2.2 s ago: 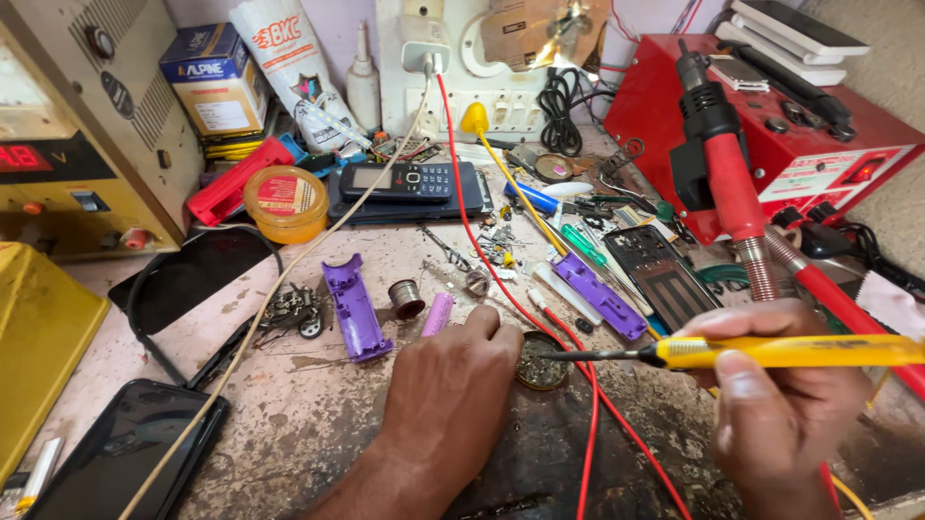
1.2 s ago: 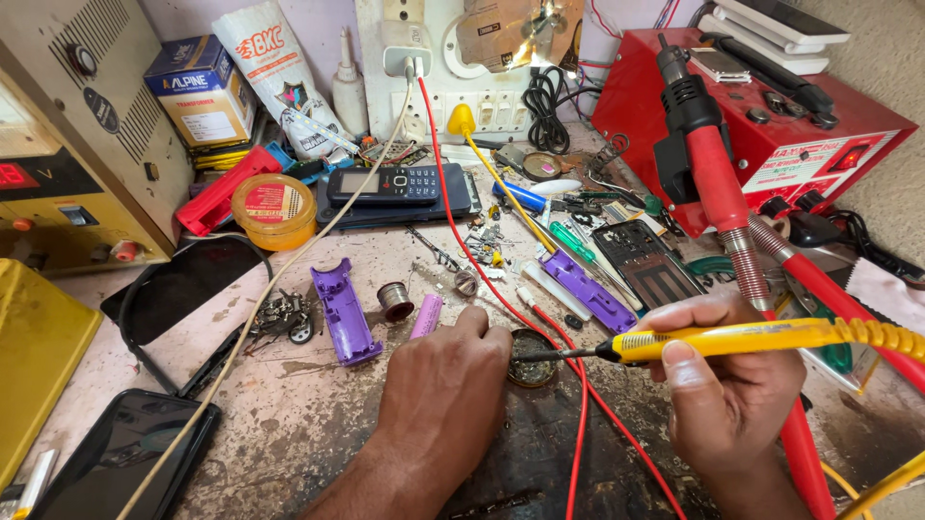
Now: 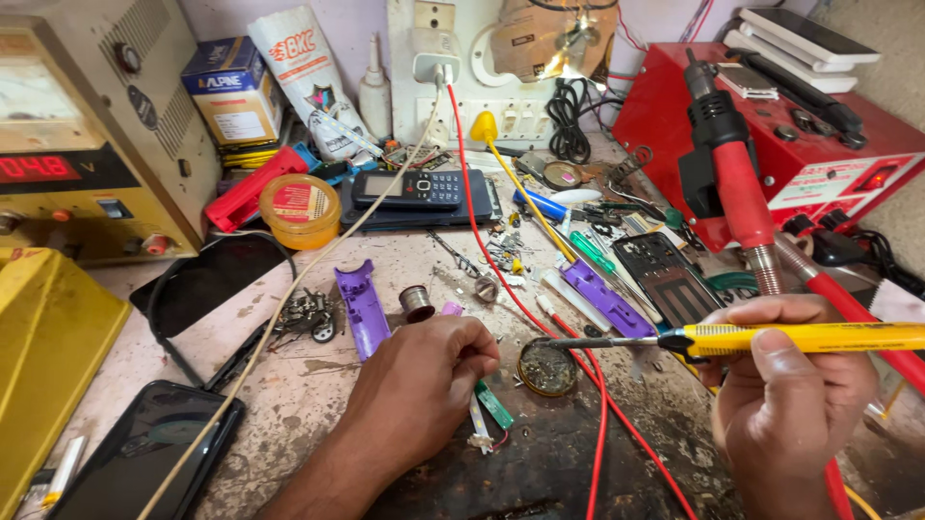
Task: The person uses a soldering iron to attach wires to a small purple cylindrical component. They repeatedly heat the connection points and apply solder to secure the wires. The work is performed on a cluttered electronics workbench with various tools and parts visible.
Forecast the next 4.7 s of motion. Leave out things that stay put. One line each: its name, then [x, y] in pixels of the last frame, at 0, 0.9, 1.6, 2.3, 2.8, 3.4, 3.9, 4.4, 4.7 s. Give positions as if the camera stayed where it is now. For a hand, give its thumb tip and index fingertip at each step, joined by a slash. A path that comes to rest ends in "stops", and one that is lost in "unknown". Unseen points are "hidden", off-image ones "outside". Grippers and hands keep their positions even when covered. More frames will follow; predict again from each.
yellow soldering iron: [744, 339] [597, 249] [594, 252] [713, 342] [694, 396] stops
small green circuit board with wires: [493, 404] [458, 440] [462, 440] [461, 439] [469, 432] stops
left hand: [482, 364]/[486, 361] [456, 381]/[468, 379] [456, 379]/[467, 386] [461, 364]/[464, 369] [464, 360]/[465, 361] [466, 365]/[464, 368] stops
right hand: [769, 338]/[750, 326] [596, 240]/[579, 233] [596, 241]/[579, 233] [740, 346]/[718, 337] [715, 398]/[704, 382] [703, 403]/[694, 378] stops

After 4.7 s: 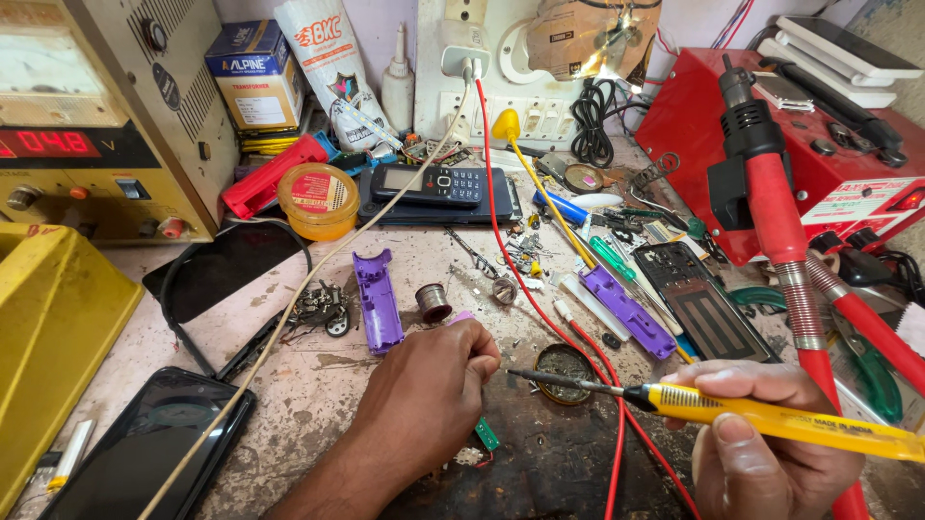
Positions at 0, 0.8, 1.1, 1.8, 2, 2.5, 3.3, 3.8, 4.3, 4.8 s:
yellow soldering iron: [717, 409] [714, 412] [728, 409] [774, 324] [598, 259] [490, 264] [576, 259] [600, 264] [591, 275] [598, 279]
small purple cylindrical battery: [462, 316] [462, 316] [462, 316] [462, 316] [462, 316] [456, 328] [501, 345] [527, 338] [525, 348] [529, 348]
small green circuit board with wires: [486, 433] [485, 430] [485, 430] [464, 395] [467, 367] [474, 373] hidden hidden hidden hidden
left hand: [482, 363]/[482, 368] [488, 360]/[485, 363] [485, 359]/[485, 365] [446, 307]/[443, 301] [428, 288]/[419, 286] [434, 303]/[425, 302] [482, 319]/[483, 315] [514, 328]/[506, 332] [518, 345]/[507, 354] [518, 344]/[507, 353]
right hand: [734, 418]/[724, 391] [727, 421]/[719, 398] [743, 418]/[734, 391] [745, 330]/[750, 291] [554, 280]/[569, 235] [465, 344]/[464, 269] [507, 363]/[545, 255] [517, 347]/[574, 262] [518, 364]/[564, 280] [519, 369]/[571, 275]

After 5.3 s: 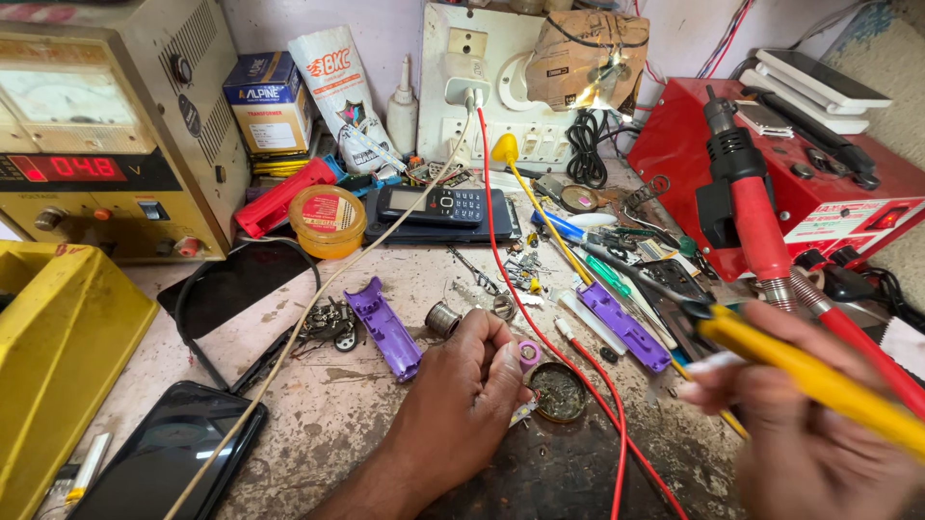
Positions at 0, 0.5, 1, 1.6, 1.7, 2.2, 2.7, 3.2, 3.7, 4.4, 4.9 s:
yellow soldering iron: [766, 351] [766, 389] [738, 377] [743, 374] [743, 375] [739, 376] [740, 378] [735, 375] [741, 375] [761, 373] [747, 377]
right hand: [771, 376]/[769, 329] [804, 384]/[789, 377] [758, 365]/[746, 348] [766, 362]/[750, 350] [773, 365]/[753, 354] [754, 363]/[741, 356] [747, 361]/[730, 363] [743, 359]/[731, 354] [745, 361]/[735, 351] [790, 363]/[765, 352] [762, 367]/[745, 359]

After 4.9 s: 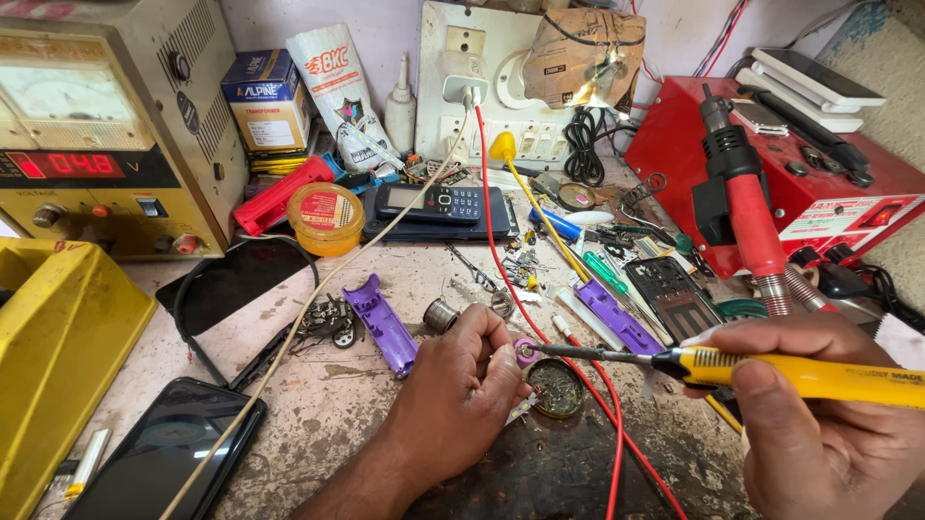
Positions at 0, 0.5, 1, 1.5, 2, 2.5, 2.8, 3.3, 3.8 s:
yellow soldering iron: [740, 370] [734, 370] [745, 372] [793, 342] [594, 335] [601, 328] [596, 330] [601, 331] [602, 335]
left hand: [517, 352]/[505, 359] [520, 350]/[508, 358] [520, 350]/[508, 357] [516, 353]/[505, 355] [514, 344]/[513, 356] [511, 350]/[509, 338] stops
right hand: [755, 359]/[738, 352] [740, 357]/[731, 345] [769, 360]/[749, 349] [759, 350]/[752, 304] [530, 367]/[558, 328] [533, 365]/[575, 314] stops

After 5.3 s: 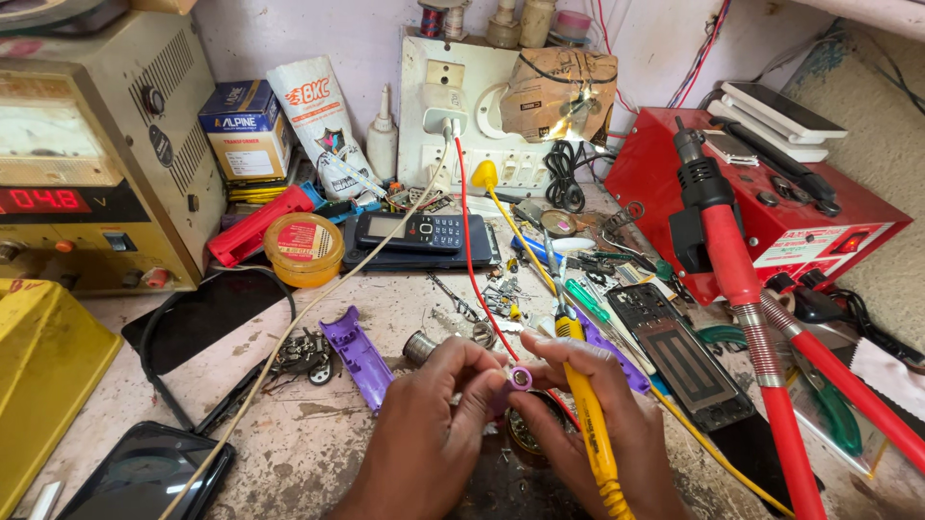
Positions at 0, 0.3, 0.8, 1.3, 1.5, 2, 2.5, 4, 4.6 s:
yellow soldering iron: [577, 368] [600, 365] [589, 364] [580, 365] [581, 366] [583, 366] [581, 368] [765, 394] [722, 429]
left hand: [497, 376]/[492, 373] [489, 372]/[496, 348] [495, 382]/[507, 377] [499, 384]/[505, 368] [499, 390]/[506, 373] [489, 378]/[489, 367] [496, 384]/[491, 387] stops
right hand: [515, 403]/[547, 340] [528, 400]/[571, 341] [526, 405]/[562, 347] [516, 409]/[554, 348] [517, 409]/[555, 348] [516, 406]/[554, 345] [517, 406]/[552, 345] [780, 393]/[762, 373] [713, 413]/[718, 397]

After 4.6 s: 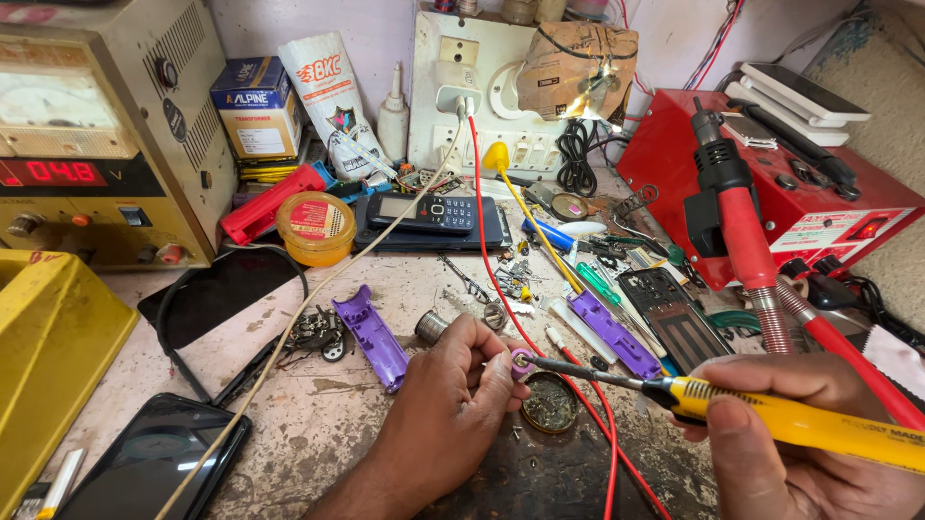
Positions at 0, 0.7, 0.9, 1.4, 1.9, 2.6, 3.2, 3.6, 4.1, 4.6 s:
yellow soldering iron: [737, 409] [734, 404] [736, 397] [732, 397] [733, 399] [731, 399] [733, 399] [750, 397] [768, 391] [764, 384]
right hand: [729, 392]/[733, 376] [726, 385]/[726, 373] [734, 381]/[735, 371] [730, 384]/[725, 366] [734, 387]/[731, 367] [729, 386]/[724, 369] [732, 390]/[729, 370] [755, 383]/[750, 364] [799, 378]/[783, 365] [803, 390]/[775, 369]

